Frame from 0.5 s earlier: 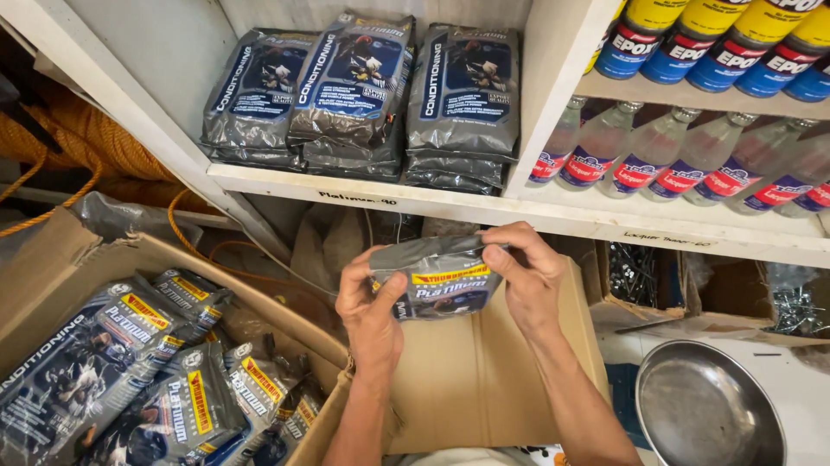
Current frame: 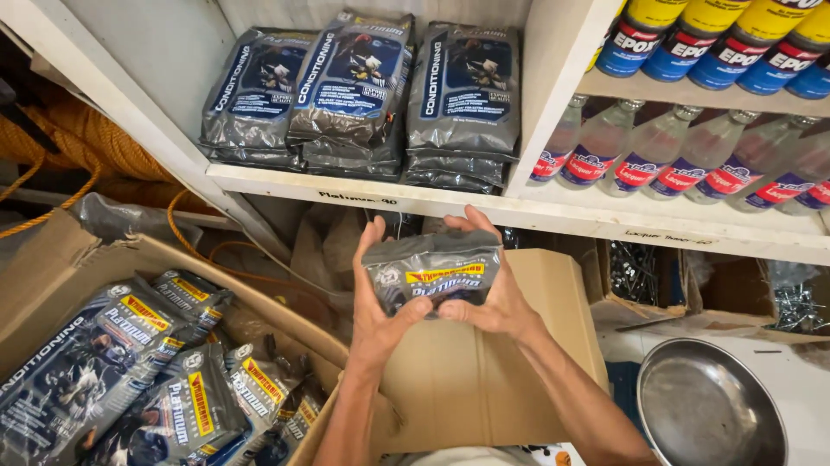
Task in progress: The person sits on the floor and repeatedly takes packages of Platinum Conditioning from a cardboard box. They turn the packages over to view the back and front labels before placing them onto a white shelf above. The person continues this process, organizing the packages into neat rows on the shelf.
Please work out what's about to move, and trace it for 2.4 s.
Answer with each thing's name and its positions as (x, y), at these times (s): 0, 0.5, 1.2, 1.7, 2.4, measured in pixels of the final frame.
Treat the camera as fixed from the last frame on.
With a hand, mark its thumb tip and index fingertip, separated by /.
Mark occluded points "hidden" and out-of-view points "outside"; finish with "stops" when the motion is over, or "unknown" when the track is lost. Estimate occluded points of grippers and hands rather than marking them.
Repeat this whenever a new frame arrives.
left hand: (426, 301)/(372, 226) (439, 288)/(399, 221) (374, 224)/(420, 239) (384, 227)/(402, 253) (377, 228)/(401, 244)
right hand: (442, 314)/(473, 210) (450, 307)/(461, 206) (509, 228)/(446, 237) (496, 231)/(450, 238) (469, 263)/(468, 245)

